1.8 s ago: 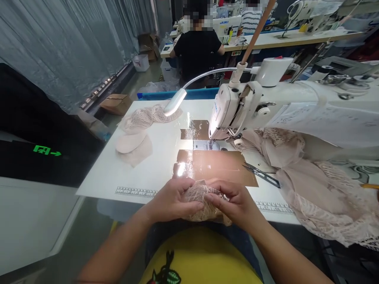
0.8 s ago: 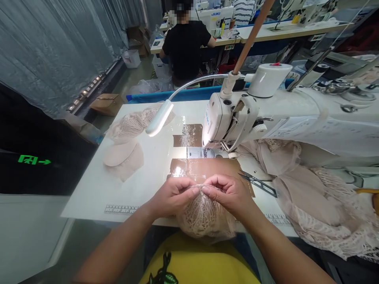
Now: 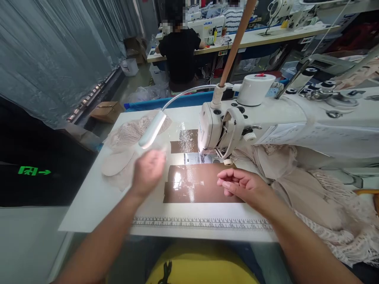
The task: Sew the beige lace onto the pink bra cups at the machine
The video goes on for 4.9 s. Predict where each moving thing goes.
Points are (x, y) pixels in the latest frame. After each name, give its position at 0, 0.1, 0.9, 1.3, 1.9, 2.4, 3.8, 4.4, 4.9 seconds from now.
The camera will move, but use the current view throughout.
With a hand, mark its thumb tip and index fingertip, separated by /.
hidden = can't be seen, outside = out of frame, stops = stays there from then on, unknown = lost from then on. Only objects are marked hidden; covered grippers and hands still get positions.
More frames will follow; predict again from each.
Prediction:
pink bra cup with beige lace: (153, 160) (168, 167) (184, 168) (184, 166) (183, 163) (184, 193) (194, 194) (189, 186) (182, 177)
left hand: (163, 155)/(159, 165) (185, 166)/(184, 175) (200, 172)/(203, 170) (202, 173)/(205, 163) (200, 169)/(199, 155) (189, 173)/(193, 165) (200, 177)/(203, 169) (191, 173)/(202, 167) (193, 181)/(193, 183)
right hand: (223, 181)/(218, 179) (217, 179)/(213, 178) (215, 174)/(204, 174) (214, 174)/(203, 170) (215, 174)/(204, 166) (211, 179)/(200, 180) (213, 174)/(211, 179) (215, 175)/(206, 175) (224, 182)/(214, 181)

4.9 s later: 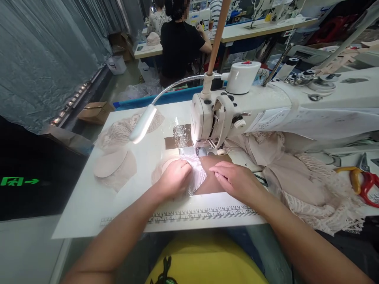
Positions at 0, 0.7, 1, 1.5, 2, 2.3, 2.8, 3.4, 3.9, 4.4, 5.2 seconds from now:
pink bra cup with beige lace: (178, 172) (177, 172) (176, 173) (177, 172) (178, 171) (177, 165) (175, 153) (175, 150) (173, 150) (184, 179) (184, 179)
left hand: (190, 174)/(190, 177) (194, 182)/(203, 178) (195, 181)/(203, 179) (192, 179)/(202, 169) (188, 178)/(199, 168) (187, 171)/(198, 161) (187, 159)/(197, 153) (189, 159)/(198, 154) (186, 156)/(194, 151) (191, 163)/(190, 167) (191, 169)/(199, 160)
right hand: (219, 173)/(209, 173) (219, 186)/(205, 184) (218, 184)/(205, 181) (216, 180)/(206, 179) (214, 178)/(207, 180) (213, 175)/(208, 179) (211, 167)/(202, 167) (209, 163)/(198, 158) (209, 162)/(199, 159) (212, 160)/(204, 160) (208, 164)/(201, 164)

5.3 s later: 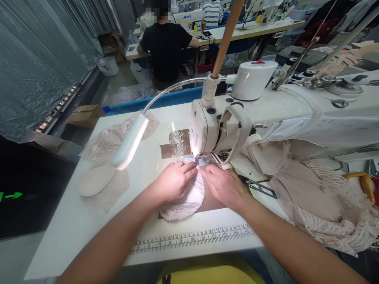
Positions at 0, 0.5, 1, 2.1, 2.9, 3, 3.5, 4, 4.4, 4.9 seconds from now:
pink bra cup with beige lace: (183, 192) (181, 188) (179, 178) (176, 165) (176, 167) (176, 167) (174, 167) (174, 168) (173, 168) (171, 165)
left hand: (190, 181)/(199, 169) (195, 185)/(201, 173) (188, 178)/(198, 168) (193, 174)/(197, 166) (194, 181)/(197, 170) (194, 181)/(197, 170) (194, 183)/(198, 172) (193, 181)/(195, 174) (195, 184)/(199, 178) (195, 180)/(199, 171)

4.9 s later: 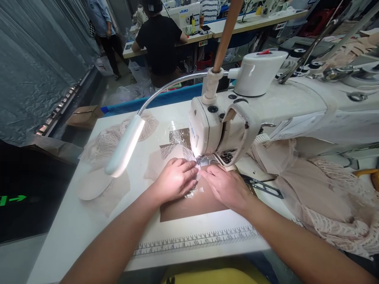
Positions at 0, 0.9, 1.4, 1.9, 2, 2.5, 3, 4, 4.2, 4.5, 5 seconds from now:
pink bra cup with beige lace: (172, 166) (154, 158) (152, 155) stops
pink bra cup with beige lace: (101, 187) (101, 187) (97, 188) (189, 213) (196, 202) (199, 200) (193, 196) (184, 190) (183, 189) (181, 186) (181, 185)
left hand: (197, 181)/(200, 171) (175, 159)/(176, 150) (90, 186)/(85, 187) (175, 210)/(185, 183) (182, 195)/(189, 177) (201, 191)/(201, 182) (200, 191)/(197, 167) (199, 189)/(198, 177) (197, 186)/(198, 175) (193, 181)/(199, 172) (193, 181)/(203, 172)
right hand: (212, 176)/(201, 173) (209, 176)/(200, 171) (209, 176)/(200, 171) (215, 174)/(207, 172) (214, 180)/(211, 185) (207, 186)/(213, 194) (205, 179)/(201, 174) (213, 177)/(201, 177) (213, 176)/(202, 176) (211, 174)/(199, 170) (210, 174)/(201, 172)

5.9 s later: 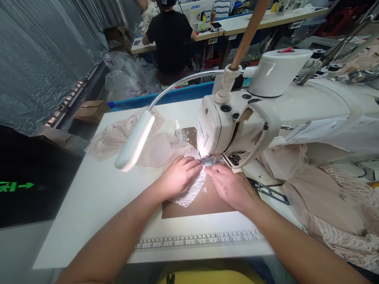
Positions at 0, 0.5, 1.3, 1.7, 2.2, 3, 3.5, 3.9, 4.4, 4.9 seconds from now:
pink bra cup with beige lace: (183, 174) (182, 169) (183, 169) (183, 168) (182, 167) stops
left hand: (197, 176)/(206, 168) (199, 185)/(203, 172) (197, 178)/(195, 177) (199, 186)/(205, 176) (200, 182)/(204, 170) (197, 191)/(202, 185) (197, 193)/(204, 188) (197, 187)/(205, 183) (200, 178)/(205, 169) (197, 184)/(204, 179)
right hand: (216, 175)/(204, 171) (217, 175)/(204, 171) (216, 179)/(202, 176) (214, 181)/(203, 179) (217, 176)/(205, 171) (213, 194)/(202, 192) (218, 188)/(205, 187) (215, 191)/(205, 191) (216, 189)/(207, 190) (217, 180)/(206, 179)

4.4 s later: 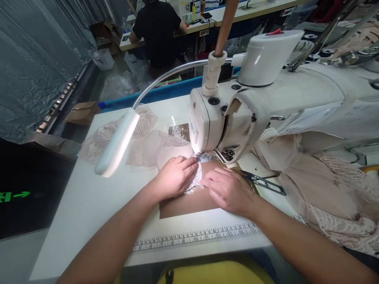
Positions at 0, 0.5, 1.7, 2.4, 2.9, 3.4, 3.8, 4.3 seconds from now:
left hand: (195, 175)/(201, 166) (193, 181)/(200, 175) (195, 174)/(191, 179) (194, 173)/(190, 179) (194, 173)/(190, 180) (194, 174)/(191, 179) (198, 186)/(192, 178) (182, 182)/(190, 177)
right hand: (213, 185)/(203, 187) (213, 176)/(202, 175) (207, 174)/(203, 178) (204, 173)/(204, 178) (205, 175)/(203, 180) (206, 173)/(202, 176) (208, 174)/(205, 178) (208, 181)/(202, 183)

